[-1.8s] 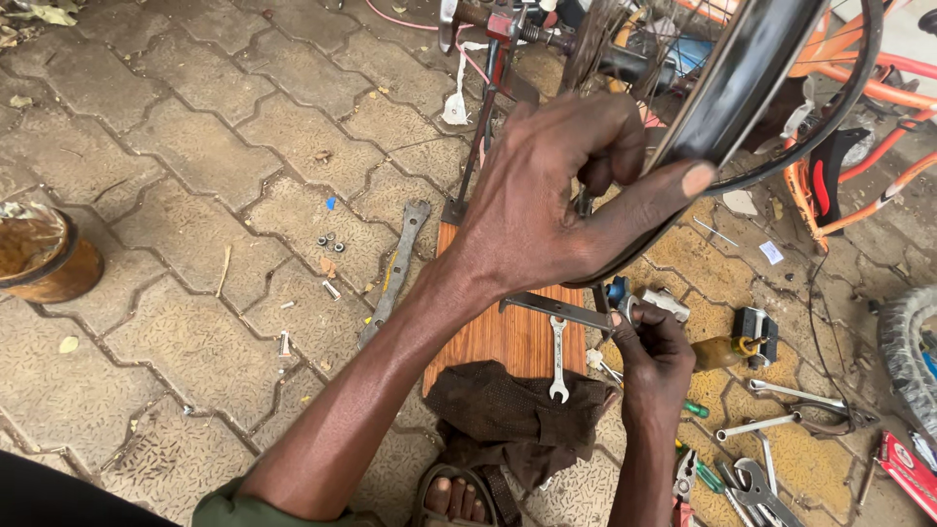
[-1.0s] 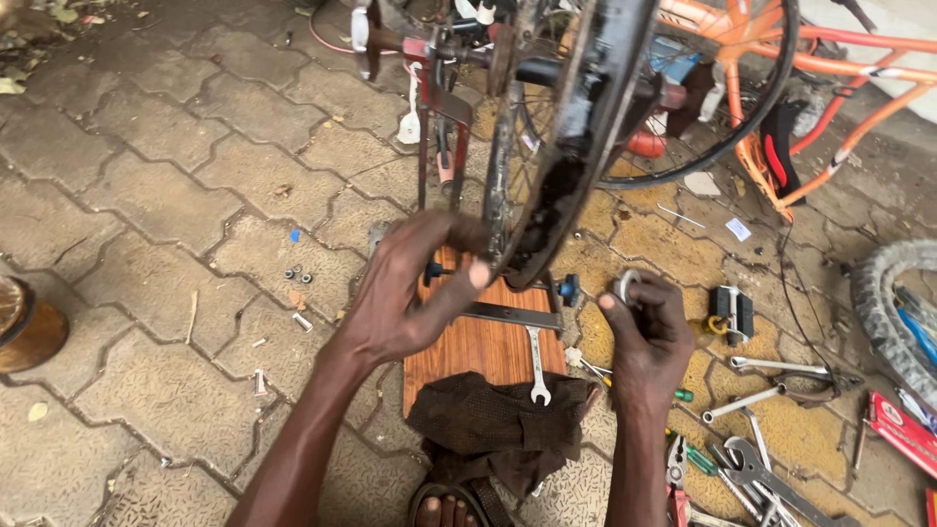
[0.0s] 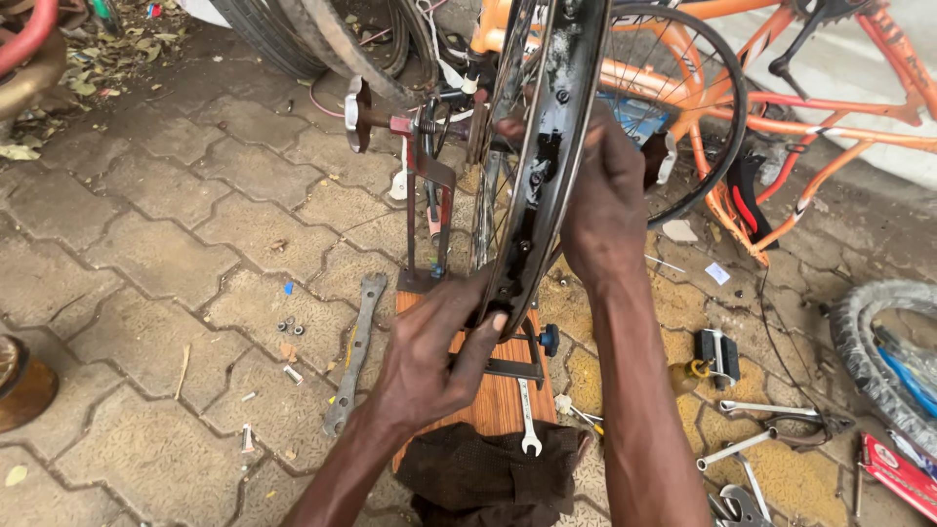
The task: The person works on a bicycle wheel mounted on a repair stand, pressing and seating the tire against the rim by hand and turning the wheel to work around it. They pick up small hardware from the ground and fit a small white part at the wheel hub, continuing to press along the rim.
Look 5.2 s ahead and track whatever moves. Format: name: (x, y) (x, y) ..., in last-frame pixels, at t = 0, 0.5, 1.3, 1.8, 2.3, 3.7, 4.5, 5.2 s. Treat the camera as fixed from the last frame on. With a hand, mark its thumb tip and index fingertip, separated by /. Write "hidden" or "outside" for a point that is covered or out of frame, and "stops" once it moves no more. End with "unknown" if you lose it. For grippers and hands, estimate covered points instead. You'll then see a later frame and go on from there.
black spoked bicycle wheel: (545, 154) (559, 143) (561, 144) (558, 137) (560, 144) (566, 137) (557, 126) (561, 130)
silver ring-shaped spoke wrench: hidden hidden hidden (546, 86) hidden hidden (621, 105) hidden
left hand: (492, 311)/(498, 273) (500, 304)/(506, 259) (520, 258)/(515, 202) (512, 294)/(514, 261) (513, 287)/(509, 269) (516, 290)/(504, 295) (535, 250)/(521, 231) (525, 263)/(520, 243)
right hand: (586, 126)/(540, 103) (515, 61)/(588, 86) (597, 80)/(592, 83) (582, 90)/(560, 66) (532, 73)/(578, 76) (525, 122)/(572, 134) (594, 121)/(610, 118) (545, 119)/(572, 78)

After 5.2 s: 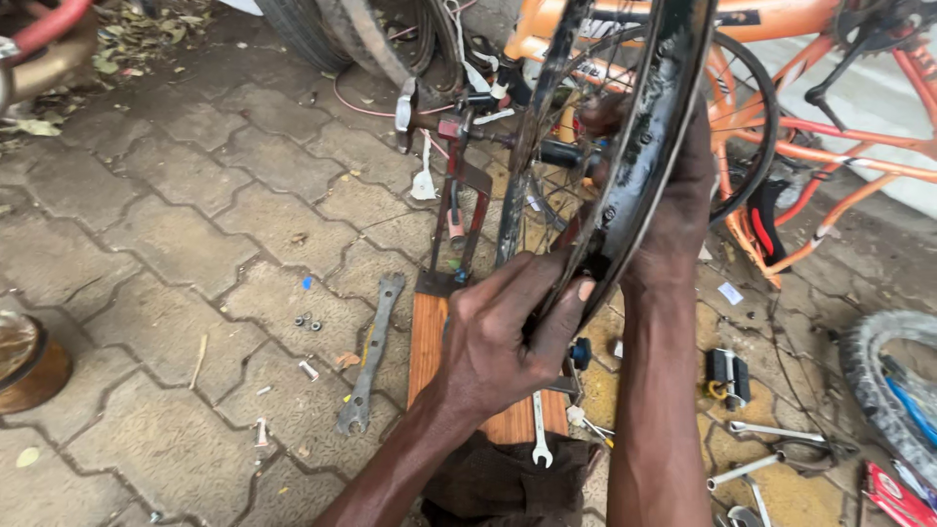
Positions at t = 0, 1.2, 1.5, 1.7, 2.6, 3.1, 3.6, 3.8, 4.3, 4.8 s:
black spoked bicycle wheel: (627, 154) (628, 155) (627, 157) (626, 164) (607, 201) (600, 222) (608, 222) (613, 215) (607, 218) (606, 219)
left hand: (577, 283)/(573, 263) (588, 272)/(577, 273) (587, 276)/(561, 287) (583, 280)/(563, 267) (488, 282)/(501, 301) (477, 258)/(499, 265) (555, 278)/(534, 272) (579, 278)/(542, 271) (607, 286)/(545, 275) (618, 302)/(556, 282)
right hand: (608, 141)/(639, 103) (625, 149)/(625, 127) (596, 141)/(652, 160) (595, 138)/(646, 160) (674, 160)/(696, 182) (660, 161)/(692, 180) (669, 176)/(690, 182) (679, 180)/(698, 187) (674, 173)/(691, 154) (683, 183)/(692, 164)

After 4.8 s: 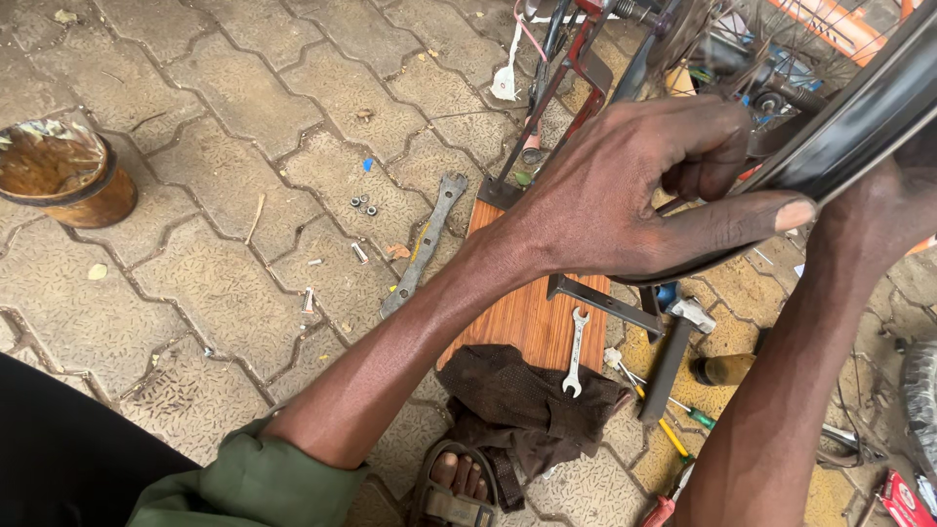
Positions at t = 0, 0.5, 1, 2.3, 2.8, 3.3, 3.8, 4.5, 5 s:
black spoked bicycle wheel: (813, 132) (819, 131) (823, 118) (791, 129) (705, 131) (796, 85) (872, 31) (874, 33) (828, 48)
silver ring-shaped spoke wrench: hidden hidden hidden (764, 246) (703, 250) hidden hidden (767, 76) outside
left hand: (797, 238)/(697, 205) (782, 232)/(695, 206) (826, 191)/(726, 183) (703, 232)/(665, 207) (586, 290)/(590, 250) (666, 256)/(679, 171) (726, 195)/(760, 76) (710, 206)/(752, 99) (642, 238)/(677, 168)
right hand: (847, 127)/(871, 105) (843, 130)/(866, 97) (858, 134)/(876, 98) (729, 248)/(740, 240) (672, 268)/(683, 257) (719, 153)/(734, 111) (819, 82)/(848, 51) (785, 103)/(804, 89) outside

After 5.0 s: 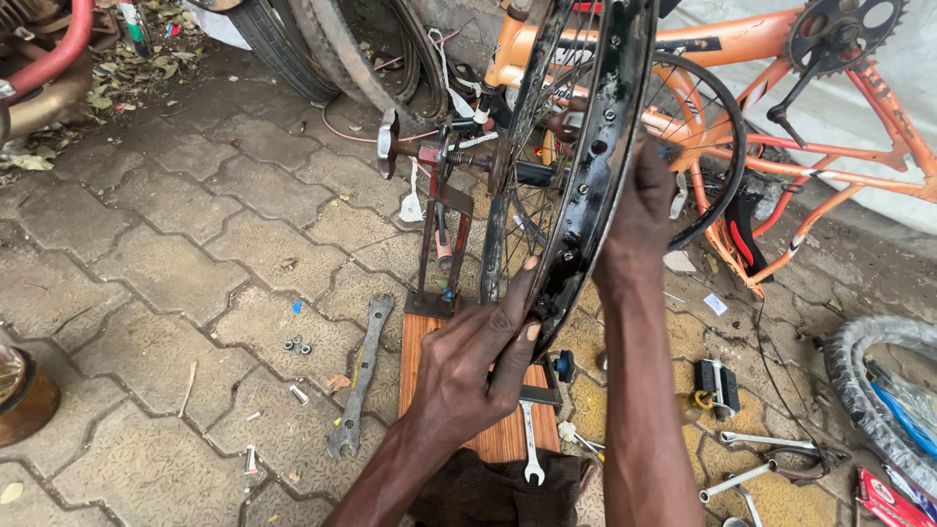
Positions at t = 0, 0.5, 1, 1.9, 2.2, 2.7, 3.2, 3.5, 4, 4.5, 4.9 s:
black spoked bicycle wheel: (586, 168) (586, 180) (586, 182) (586, 180) (588, 183) (587, 189) (585, 200) (580, 228) (578, 256) (578, 260) (582, 252)
silver ring-shaped spoke wrench: (572, 120) hidden hidden hidden hidden hidden hidden (666, 249) (635, 389) (602, 413) (611, 411)
left hand: (518, 329)/(515, 272) (521, 327)/(521, 266) (546, 301)/(535, 229) (541, 301)/(534, 254) (545, 304)/(531, 284) (547, 299)/(540, 220) (536, 332)/(532, 256) (472, 326)/(484, 310) (483, 296)/(493, 287) (549, 308)/(512, 299) (566, 311)/(520, 307)
right hand: (612, 134)/(588, 115) (593, 110)/(613, 106) (617, 113)/(623, 123) (585, 156)/(586, 128) (582, 160)/(610, 164) (583, 172)/(595, 152) (581, 190)/(616, 187) (644, 249)/(656, 251) (624, 386)/(617, 385) (597, 416)/(585, 407) (617, 421)/(593, 422)

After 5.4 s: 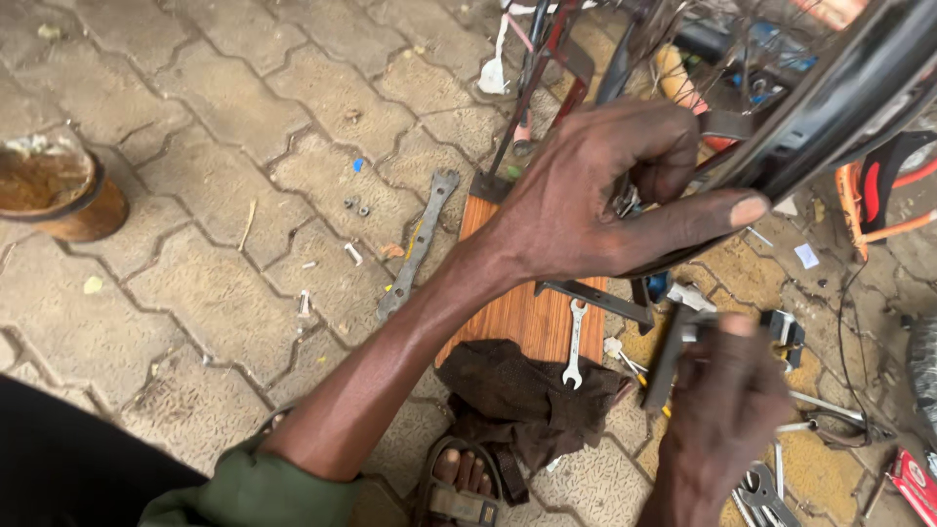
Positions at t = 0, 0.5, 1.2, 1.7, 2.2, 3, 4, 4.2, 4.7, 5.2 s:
black spoked bicycle wheel: (791, 124) (777, 126) (781, 125) (788, 127) (790, 120) (771, 130) (765, 125) (765, 127) (777, 145) (779, 128)
silver ring-shaped spoke wrench: (700, 325) (700, 330) (667, 348) (612, 345) (602, 347) (600, 350) (591, 349) (588, 349) (583, 349) (579, 349)
left hand: (737, 224)/(645, 211) (745, 231)/(659, 215) (735, 223)/(684, 197) (754, 206)/(764, 127) (655, 202)/(637, 190) (603, 115)/(613, 146) (534, 235)/(524, 223) (538, 227)/(523, 230) (793, 126)/outside (717, 226)/(655, 217)
right hand: (726, 313)/(687, 338) (739, 308)/(696, 345) (711, 358)/(662, 355) (642, 344)/(607, 347) (634, 343)/(598, 353) (632, 343)/(595, 353) (618, 343)/(585, 356) (616, 343)/(583, 353) (610, 343)/(576, 355) (608, 343)/(575, 351)

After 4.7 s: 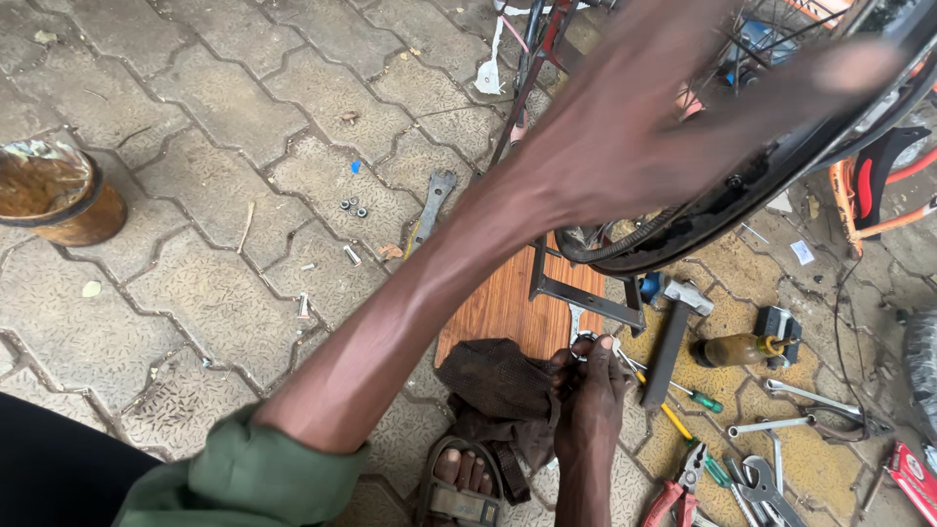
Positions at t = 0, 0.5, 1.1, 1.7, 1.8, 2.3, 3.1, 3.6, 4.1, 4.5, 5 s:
black spoked bicycle wheel: (769, 139) (771, 123) (777, 129) (781, 108) (772, 106) (730, 108) (690, 98) (773, 34) (798, 17) (795, 28) (812, 21)
silver ring-shaped spoke wrench: (583, 347) (579, 347) (578, 349) (602, 346) (624, 342) (705, 292) (698, 197) hidden hidden hidden hidden
left hand: (784, 120)/outside (711, 220)/(651, 213) (805, 81)/(738, 103) (739, 176)/(716, 163) (711, 191)/(692, 187) (618, 251)/(601, 232) (581, 264)/(569, 241) (634, 226)/(655, 161) (637, 230)/(661, 166) (637, 228)/(654, 168) (666, 191)/(698, 113)
right hand: (609, 341)/(576, 353) (607, 340)/(575, 349) (605, 343)/(573, 352) (628, 346)/(593, 352) (646, 348)/(611, 348) (683, 300)/(681, 290) (669, 219)/(727, 172) (785, 6)/outside outside outside outside

